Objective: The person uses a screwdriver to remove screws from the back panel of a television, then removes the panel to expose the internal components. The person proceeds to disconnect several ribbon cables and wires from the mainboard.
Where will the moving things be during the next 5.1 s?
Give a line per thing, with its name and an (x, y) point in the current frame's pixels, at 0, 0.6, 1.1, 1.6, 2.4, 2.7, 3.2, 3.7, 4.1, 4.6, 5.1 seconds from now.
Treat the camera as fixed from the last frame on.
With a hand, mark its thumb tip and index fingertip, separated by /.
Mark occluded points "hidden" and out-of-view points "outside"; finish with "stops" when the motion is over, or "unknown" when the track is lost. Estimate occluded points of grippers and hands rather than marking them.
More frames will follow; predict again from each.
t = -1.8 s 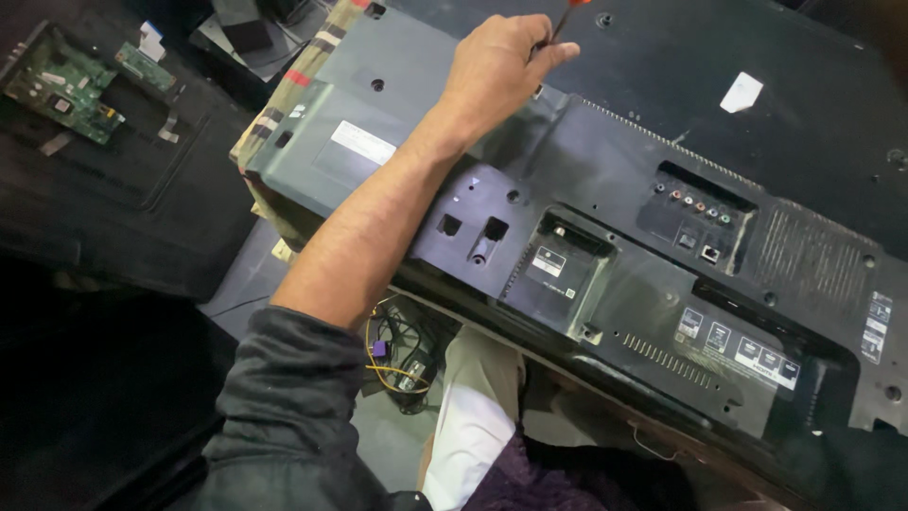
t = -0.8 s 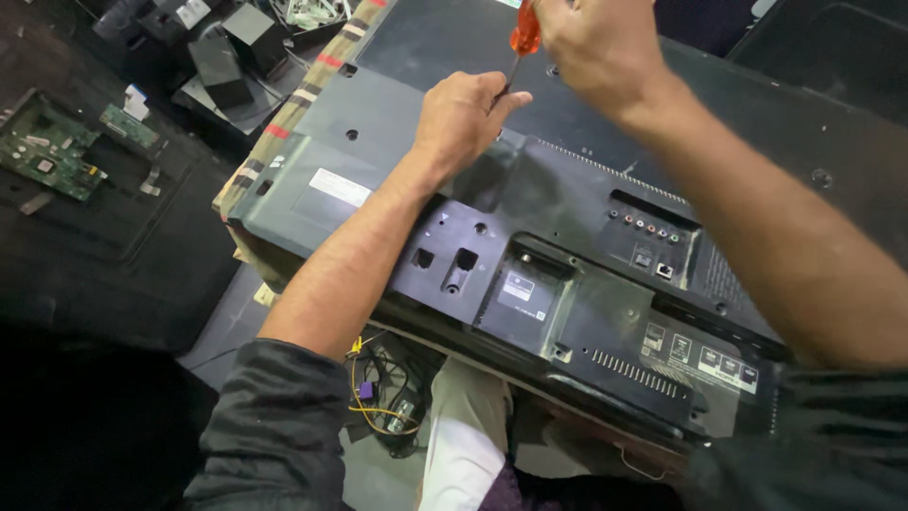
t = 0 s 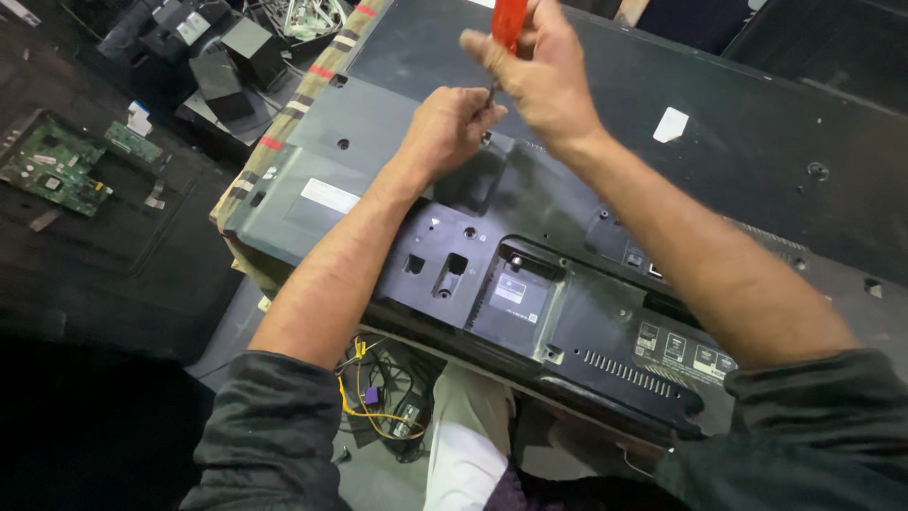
orange-handled screwdriver: (501, 51) (462, 105) (470, 160) (500, 204) (772, 373) (789, 391) (826, 431) (741, 391) (730, 395) (724, 390) (720, 390)
left hand: (504, 107)/(488, 114) (468, 149)/(467, 144) (472, 199)/(470, 191) (479, 254)/(475, 248) (662, 368)/(653, 361) (665, 374)/(657, 377) (724, 382)/(718, 375) (699, 399)/(677, 388) (692, 401)/(665, 387) (689, 395)/(667, 381) (681, 394)/(669, 378)
right hand: (475, 42)/(499, 31) (454, 116)/(460, 114) (457, 171)/(455, 169) (492, 225)/(488, 215) (814, 379)/(787, 373) unknown

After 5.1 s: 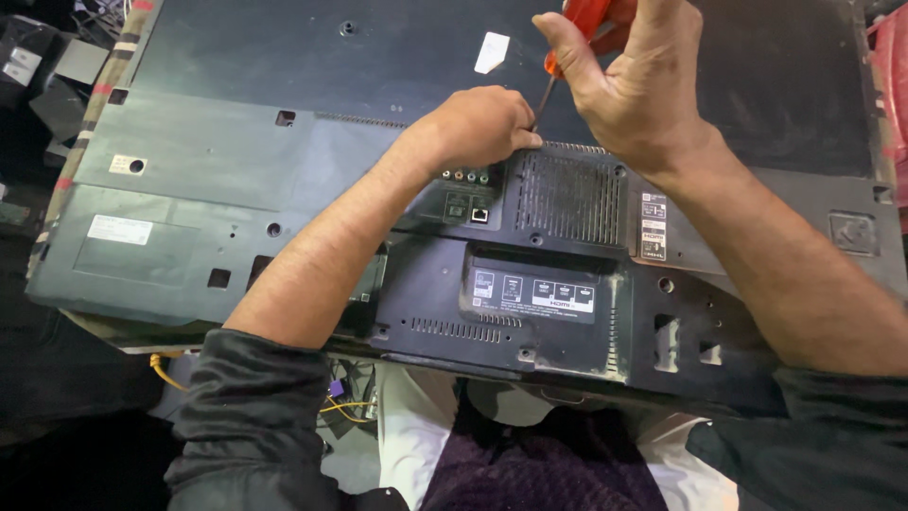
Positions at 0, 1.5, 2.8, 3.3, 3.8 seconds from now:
orange-handled screwdriver: (555, 67) (581, 115) (530, 107) (544, 134) (557, 116)
left hand: (541, 140)/(527, 133) (486, 64)/(488, 86) (529, 190)/(498, 186) (533, 204)/(510, 191) (543, 184)/(514, 164)
right hand: (554, 21)/outside (565, 63)/(627, 7) unknown

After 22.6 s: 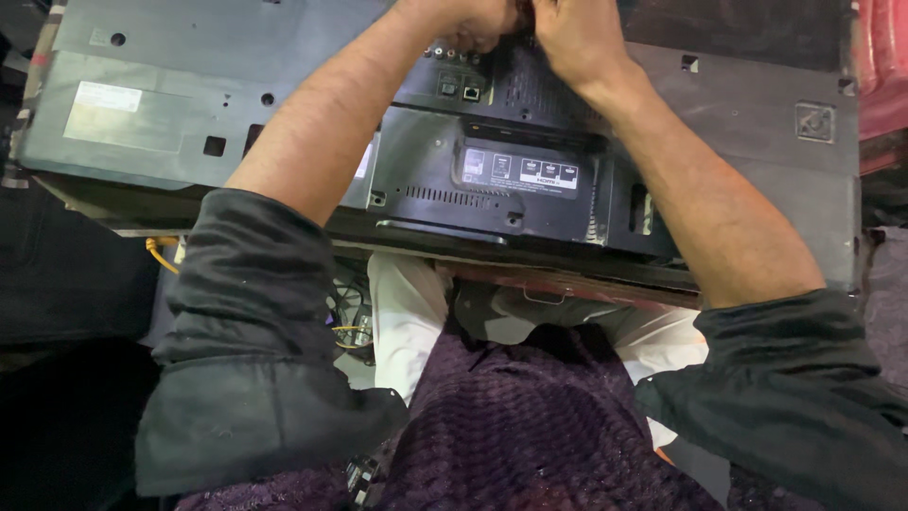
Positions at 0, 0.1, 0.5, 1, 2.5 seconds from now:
left hand: (527, 21)/(500, 50) (534, 19)/(499, 44) (527, 22)/(496, 42) (511, 33)/(505, 37) (532, 0)/outside

